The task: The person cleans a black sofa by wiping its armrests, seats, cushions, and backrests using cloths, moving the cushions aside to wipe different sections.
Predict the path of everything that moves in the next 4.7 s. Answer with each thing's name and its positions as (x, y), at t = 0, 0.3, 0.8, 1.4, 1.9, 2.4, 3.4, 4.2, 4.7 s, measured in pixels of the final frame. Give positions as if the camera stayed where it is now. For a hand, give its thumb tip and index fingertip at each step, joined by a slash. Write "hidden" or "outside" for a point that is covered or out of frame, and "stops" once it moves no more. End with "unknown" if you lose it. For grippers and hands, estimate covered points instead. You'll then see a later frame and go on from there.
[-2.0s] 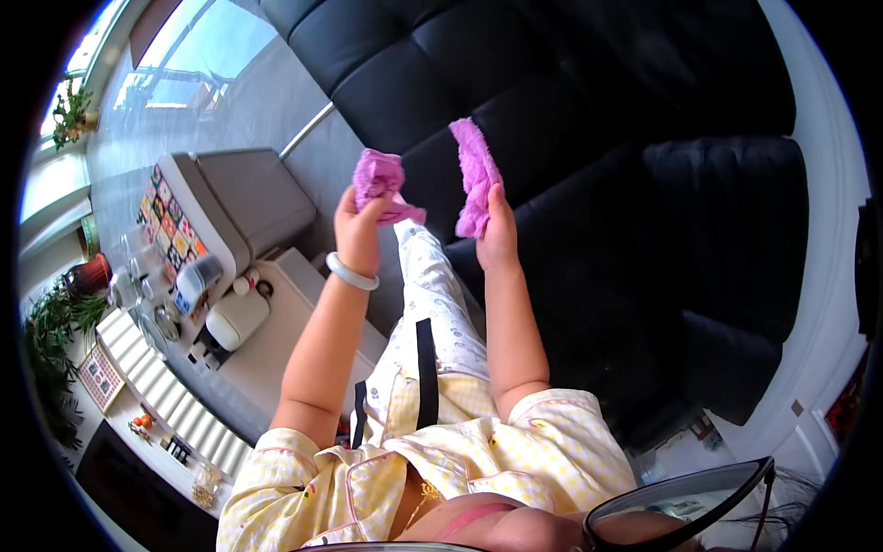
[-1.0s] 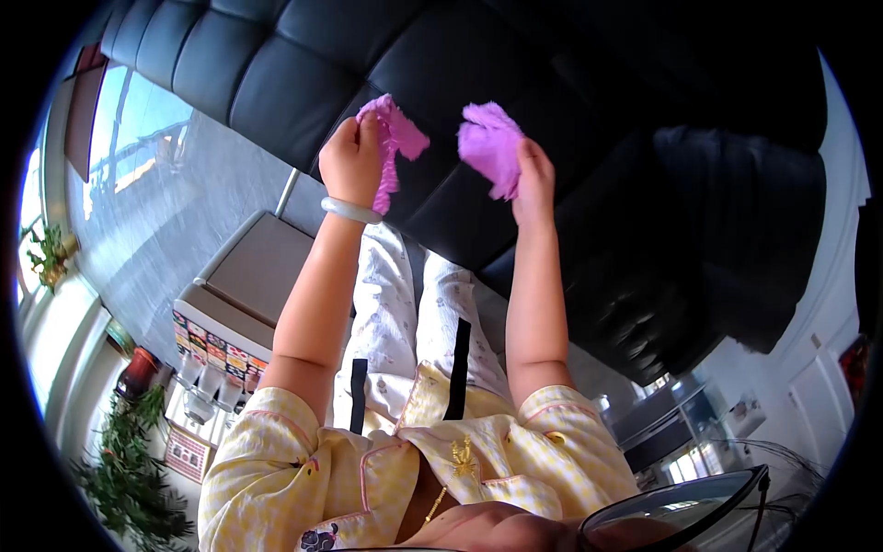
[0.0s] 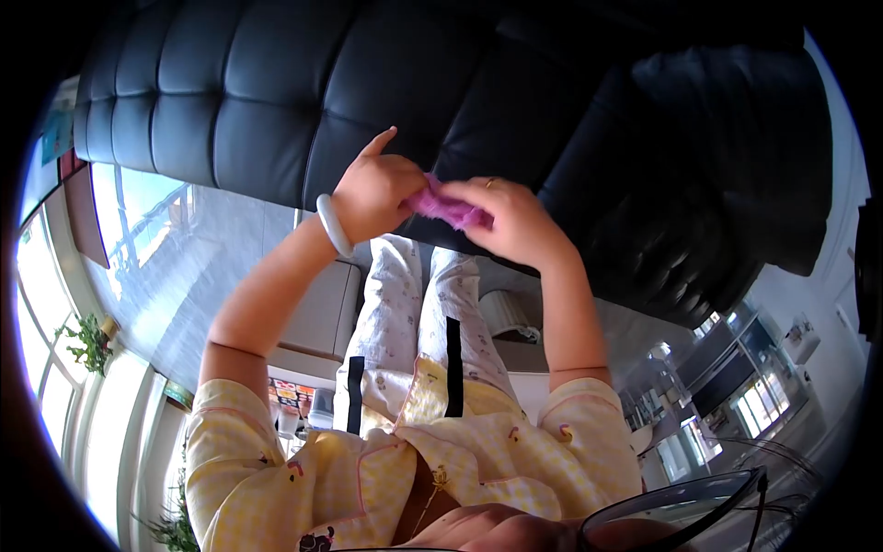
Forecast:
pink cleaning cloth: (435, 204) (523, 101) (468, 81) (456, 94) (516, 79) (474, 77) hidden (426, 54) (405, 100)
pink cleaning cloth: (461, 213) (532, 126) (485, 115) (516, 77) (568, 97) (561, 105) (524, 17) (513, 84) (547, 86)
left hand: (417, 193)/(431, 173) (472, 121)/(485, 107) (423, 86)/(425, 63) (393, 84)/(383, 58) (510, 111)/(527, 92) (476, 102)/(471, 67) outside (448, 86)/(447, 54) (425, 110)/(408, 90)
right hand: (470, 209)/(455, 183) (541, 161)/(542, 144) (456, 121)/(466, 98) (476, 69)/(496, 43) (569, 92)/(588, 87) (556, 98)/(586, 94) outside (475, 100)/(487, 81) (544, 81)/(551, 72)

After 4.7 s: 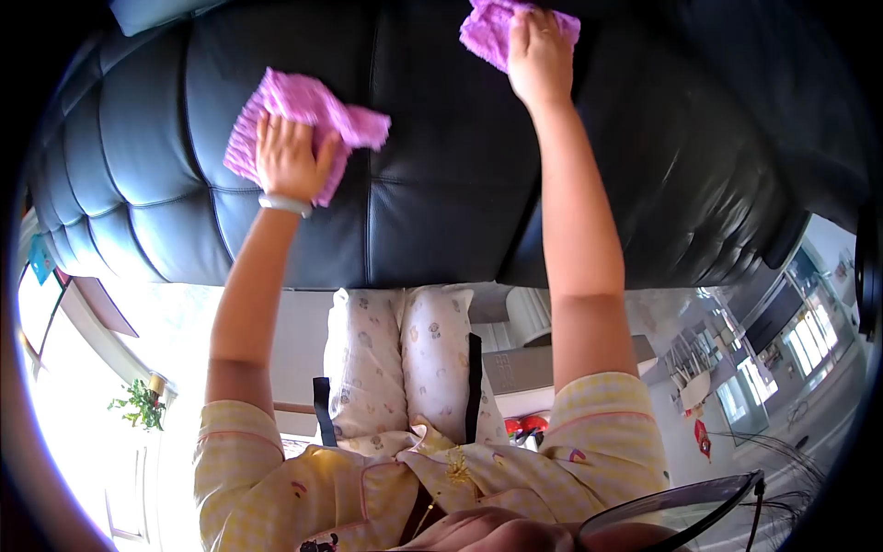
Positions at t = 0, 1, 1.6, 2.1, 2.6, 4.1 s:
pink cleaning cloth: (304, 127) (325, 186) (250, 145) outside hidden (253, 181)
pink cleaning cloth: (513, 30) (407, 175) (400, 66) outside hidden (435, 190)
left hand: (335, 130)/(305, 110) (365, 206)/(356, 188) (279, 142)/(255, 126) outside unknown
right hand: (505, 24)/(515, 8) (386, 203)/(389, 165) (362, 67)/(409, 30) outside unknown

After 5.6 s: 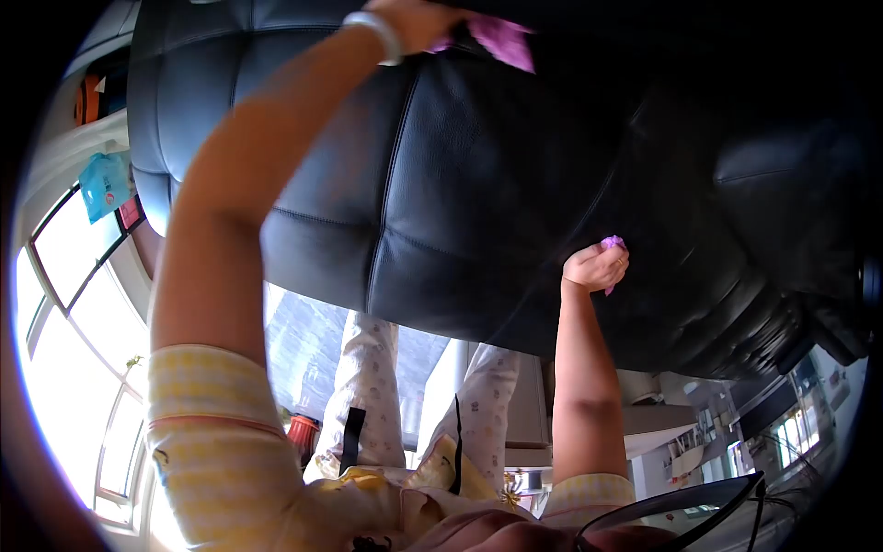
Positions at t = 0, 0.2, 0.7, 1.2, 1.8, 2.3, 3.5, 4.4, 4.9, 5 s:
pink cleaning cloth: (494, 39) (381, 14) (502, 55) (281, 51) (328, 299) (167, 218) (197, 202) (76, 280) (43, 228) (38, 232)
pink cleaning cloth: (613, 248) (612, 247) (619, 248) (618, 245) (491, 87) (275, 253) (350, 284) (61, 289) hidden hidden
left hand: (454, 42)/(472, 16) (355, 12)/outside (476, 53)/(466, 30) (276, 89)/(285, 54) (319, 308)/(320, 304) (181, 241)/(184, 233) (210, 224)/(199, 210) (74, 293)/(79, 286) (39, 234)/(45, 223) unknown
right hand: (607, 237)/(611, 242) (606, 237)/(610, 243) (613, 239)/(615, 245) (611, 238)/(614, 243) (459, 97)/(479, 60) (269, 273)/(257, 261) (346, 277)/(344, 259) (63, 293)/(58, 291) unknown

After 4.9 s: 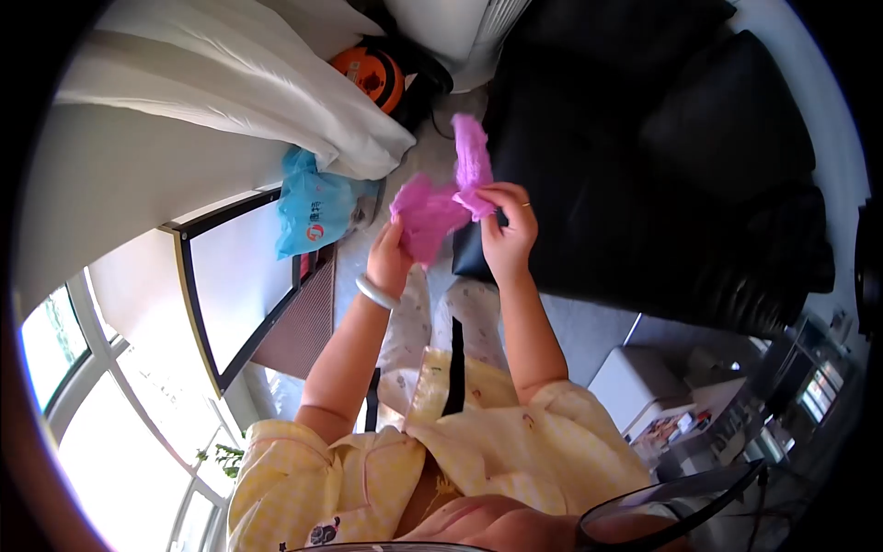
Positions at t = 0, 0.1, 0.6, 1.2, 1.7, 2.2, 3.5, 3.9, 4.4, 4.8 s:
pink cleaning cloth: (426, 217) (417, 215) (498, 214) (640, 107) (608, 85) (579, 277) (555, 310) (465, 272) (716, 267) (822, 217)
pink cleaning cloth: (472, 163) (464, 208) (513, 193) (644, 111) (612, 89) (582, 279) (557, 311) (468, 274) (716, 270) (822, 220)
large black leather cushion: (728, 131) (728, 131) (728, 131) (728, 131) (728, 131) (728, 131) (728, 131) (728, 131) (728, 131) (732, 158)
left hand: (393, 221)/(413, 212) (386, 206)/(409, 203) (492, 211)/(494, 188) (566, 35)/(529, 21) (571, 26)/(542, 6) (541, 36)/(510, 20) (602, 131)/(612, 116) (752, 110)/(763, 96) (767, 105)/(768, 81) (776, 160)/(785, 148)
right hand: (483, 206)/(480, 193) (459, 202)/(470, 197) (512, 186)/(528, 164) (628, 106)/(638, 106) (585, 72)/(587, 75) (582, 275)/(583, 272) (550, 298)/(556, 306) (462, 274)/(469, 266) (708, 258)/(707, 255) (819, 218)/(820, 213)

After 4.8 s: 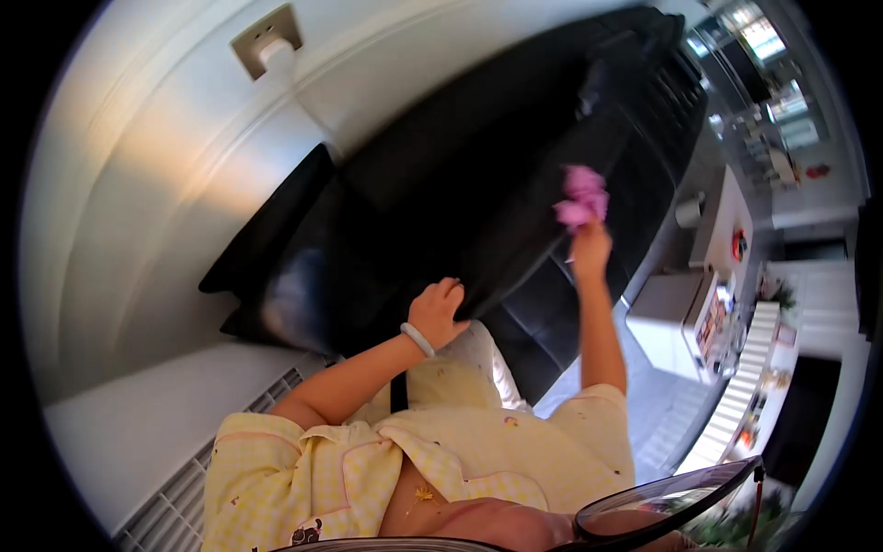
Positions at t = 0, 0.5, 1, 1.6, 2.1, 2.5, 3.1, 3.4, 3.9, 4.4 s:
pink cleaning cloth: (581, 197) (367, 170) (440, 119) (419, 109) (487, 62) (554, 60) (536, 60) (449, 84) (523, 52) (511, 394)
pink cleaning cloth: (584, 201) (375, 175) (443, 124) (423, 113) (489, 64) (556, 61) (538, 61) (454, 88) (528, 57) (515, 392)
large black leather cushion: (490, 207) (543, 250) (509, 264) stops
left hand: (466, 316)/(461, 287) (466, 340)/(469, 326) (374, 195)/(363, 187) (370, 169)/(354, 162) (372, 166)/(357, 161) (373, 165)/(357, 162) (373, 165)/(356, 161) (371, 170)/(356, 163) (349, 276)/(353, 266) (478, 539)/(470, 540)
right hand: (576, 212)/(575, 198) (369, 206)/(361, 195) (432, 144)/(431, 132) (422, 127)/(415, 112) (479, 76)/(479, 66) (537, 68)/(539, 66) (519, 68)/(523, 60) (456, 103)/(448, 93) (526, 67)/(523, 54) (518, 377)/(513, 377)

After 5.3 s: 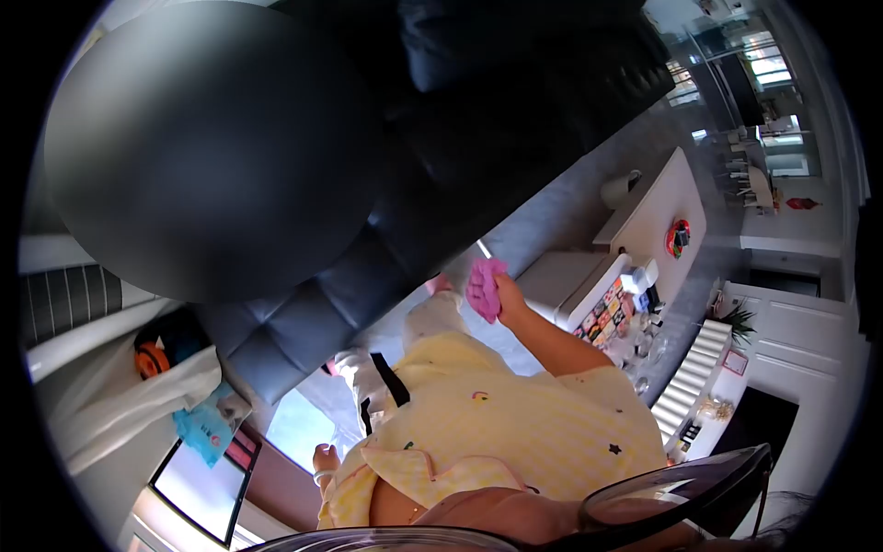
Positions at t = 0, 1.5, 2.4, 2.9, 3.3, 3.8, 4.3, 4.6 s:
pink cleaning cloth: (484, 287) (674, 160) outside outside outside outside outside outside
pink cleaning cloth: (486, 291) (676, 161) outside outside outside outside outside outside
large black leather cushion: (476, 34) (476, 34) (503, 59) (485, 52) (478, 59) (488, 50) (484, 38) (482, 48)
left hand: (334, 442)/(328, 441) (479, 33)/(451, 14) (477, 19)/(473, 2) (421, 2)/outside (468, 13)/(455, 3) (506, 14)/outside outside (521, 1)/outside
right hand: (492, 270)/(483, 267) (683, 150)/(671, 143) outside outside outside outside outside outside

